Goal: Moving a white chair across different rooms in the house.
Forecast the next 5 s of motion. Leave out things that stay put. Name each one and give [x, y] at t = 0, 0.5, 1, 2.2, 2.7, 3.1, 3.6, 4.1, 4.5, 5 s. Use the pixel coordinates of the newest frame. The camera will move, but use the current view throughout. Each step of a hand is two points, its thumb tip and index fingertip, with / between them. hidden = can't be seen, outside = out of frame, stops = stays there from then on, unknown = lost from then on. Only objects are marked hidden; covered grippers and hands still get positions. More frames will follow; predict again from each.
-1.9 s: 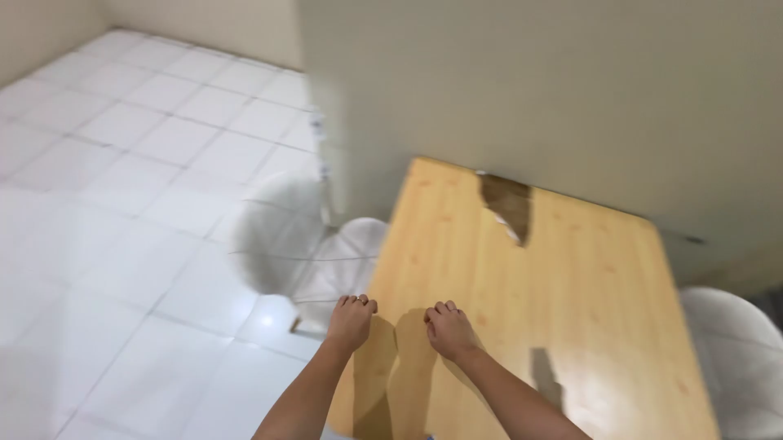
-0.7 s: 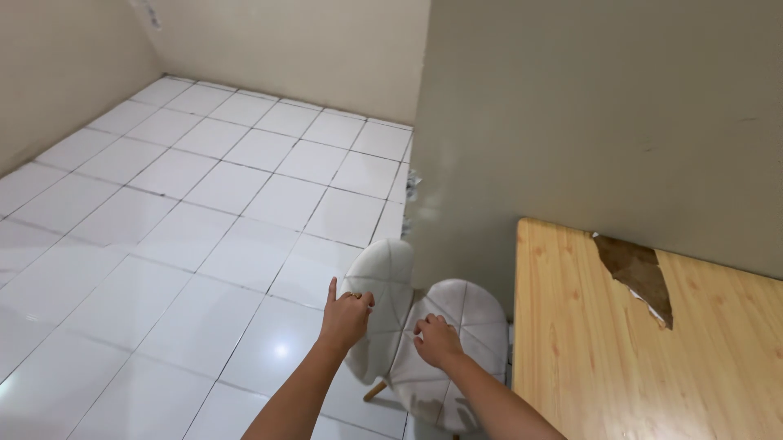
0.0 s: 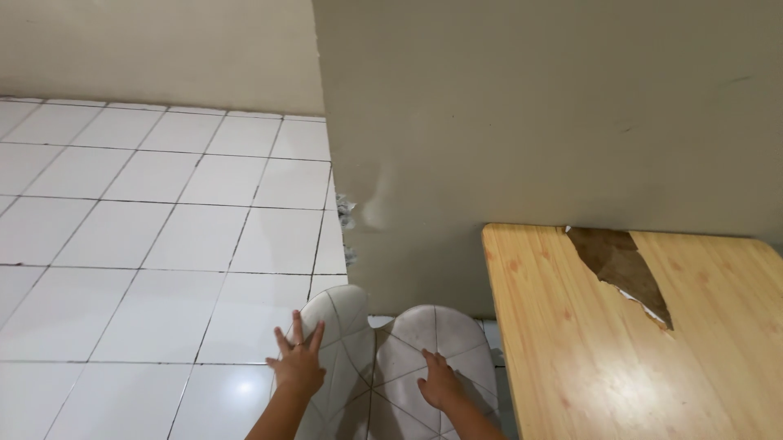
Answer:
white padded chair: [377, 385] [377, 385] [375, 363] [272, 358] [245, 342] [247, 296] [211, 255] [152, 225] [138, 200] [107, 150]
left hand: [323, 374]/[321, 321] [310, 329]/[317, 288] [306, 332]/[274, 311] [50, 317]/outside [26, 279]/outside [47, 212]/outside [6, 160]/outside outside outside outside
right hand: [420, 381]/[425, 349] [447, 384]/[469, 356] [448, 378]/[485, 376] [402, 322]/[434, 312] [370, 284]/[399, 282] [363, 229]/[394, 234] [307, 180]/[337, 189] [238, 152]/[276, 163] [213, 128]/[251, 142] [177, 79]/[211, 95]

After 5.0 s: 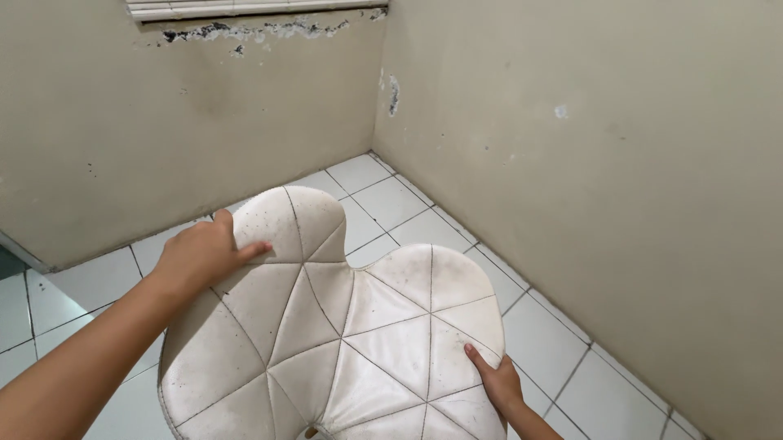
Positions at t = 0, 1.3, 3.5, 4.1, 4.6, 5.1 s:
white padded chair: [340, 337] [323, 135] [368, 143] [378, 148] [375, 143] [391, 121]
left hand: [269, 250]/[222, 241] [302, 96]/[280, 88] [352, 120]/[344, 123] [365, 127]/[358, 129] [371, 130]/[371, 120] [436, 163]/[452, 149]
right hand: [468, 347]/[489, 362] [414, 209]/[432, 235] unknown

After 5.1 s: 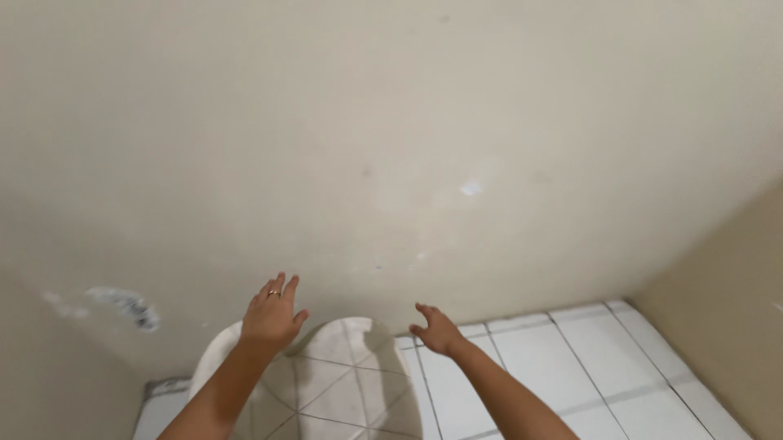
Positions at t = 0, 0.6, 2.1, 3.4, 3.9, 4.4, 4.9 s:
left hand: [305, 314]/[290, 278] [457, 306]/[447, 262] outside outside outside outside outside
right hand: [409, 326]/[417, 303] [541, 330]/[547, 299] outside outside outside outside outside

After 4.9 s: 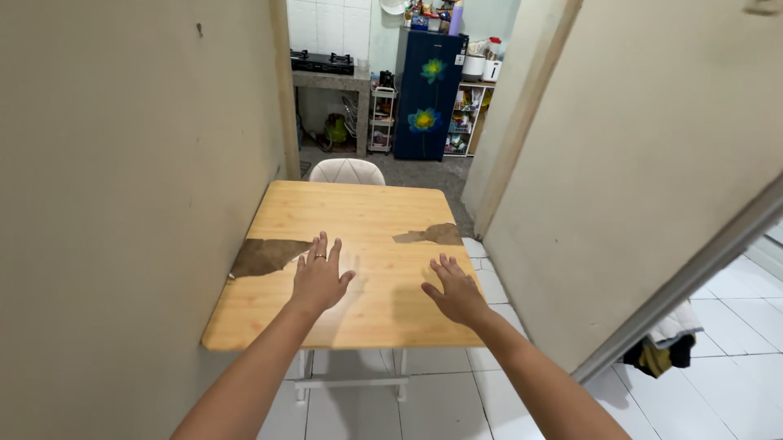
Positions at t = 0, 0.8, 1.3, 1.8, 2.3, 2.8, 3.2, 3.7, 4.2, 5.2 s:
left hand: [352, 275]/[335, 242] [319, 249]/[306, 223] [336, 227]/[324, 205] [326, 255]/[313, 235] [324, 276]/[308, 262] [324, 267]/[309, 252] [322, 262]/[310, 247] [320, 264]/[308, 248] [274, 262]/[252, 258] [224, 287]/[208, 309]
right hand: [423, 288]/[433, 263] [397, 251]/[405, 234] [402, 230]/[407, 218] [402, 252]/[408, 243] [415, 272]/[419, 258] [427, 258]/[433, 247] [438, 248]/[449, 243] [438, 249]/[445, 242] [447, 252]/[455, 246] [472, 276]/[479, 301]

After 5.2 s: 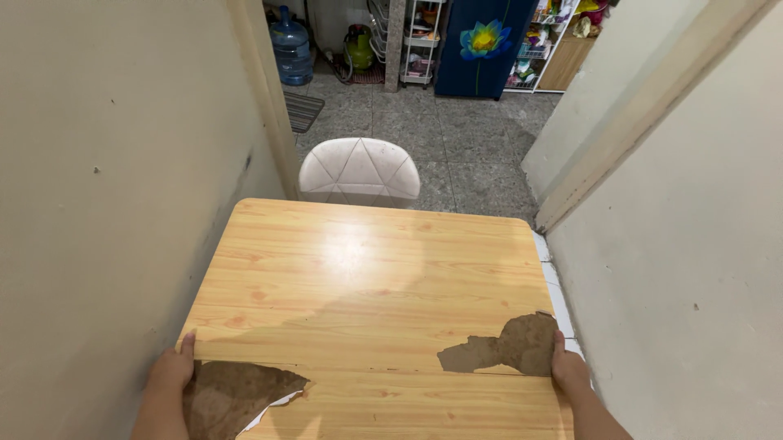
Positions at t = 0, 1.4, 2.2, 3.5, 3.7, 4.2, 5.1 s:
wooden folding table with peeling top: [376, 361] [350, 419] outside outside outside outside hidden
left hand: [190, 329]/[173, 352] [109, 407]/[98, 426] outside unknown
right hand: [559, 330]/[559, 358] [558, 343]/[554, 364] [514, 319]/[517, 335] outside outside outside outside

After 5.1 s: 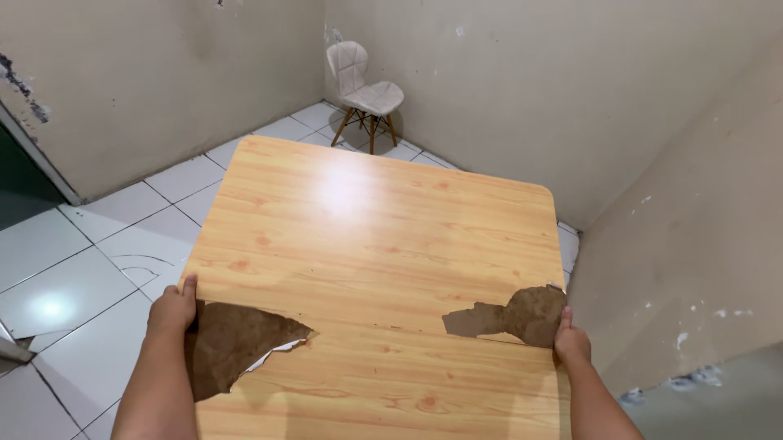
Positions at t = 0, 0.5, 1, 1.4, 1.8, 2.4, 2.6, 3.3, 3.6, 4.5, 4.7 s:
wooden folding table with peeling top: [380, 324] [403, 271] [415, 253] [417, 238] [415, 223] [425, 204] [431, 205] [425, 200] [416, 192] [402, 193] [401, 196]
left hand: [191, 272]/[178, 292] [250, 211]/[238, 227] [278, 187]/[264, 201] [285, 174]/[272, 191] [295, 161]/[282, 176] [315, 140]/[303, 153] [328, 142]/[314, 154] [337, 131]/[326, 143] [333, 132]/[322, 145] stops
right hand: [567, 303]/[561, 327] [580, 264]/[575, 290] [585, 260]/[581, 287] [580, 249]/[575, 276] [571, 238]/[568, 264] [569, 232]/[564, 256] [574, 233]/[572, 256] [558, 238]/[555, 264] [545, 224]/[543, 250] [528, 229]/[525, 257] [528, 235]/[526, 264]

